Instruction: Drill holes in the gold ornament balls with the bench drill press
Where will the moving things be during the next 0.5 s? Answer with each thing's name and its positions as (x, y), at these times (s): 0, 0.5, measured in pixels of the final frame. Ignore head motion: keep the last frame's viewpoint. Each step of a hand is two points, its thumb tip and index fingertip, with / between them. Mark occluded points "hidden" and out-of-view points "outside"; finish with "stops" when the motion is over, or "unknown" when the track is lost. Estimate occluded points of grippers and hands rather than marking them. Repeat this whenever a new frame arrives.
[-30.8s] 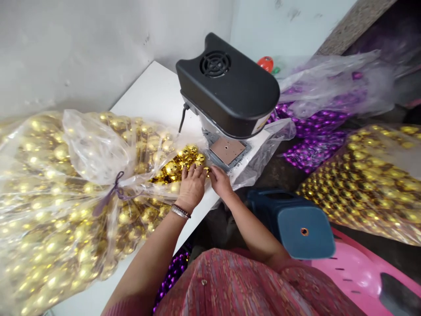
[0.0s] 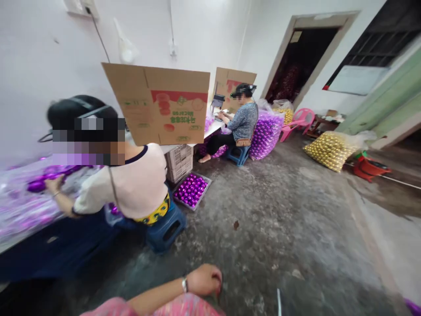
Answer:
left hand: (219, 285)/(226, 288) (217, 193)/(215, 193)

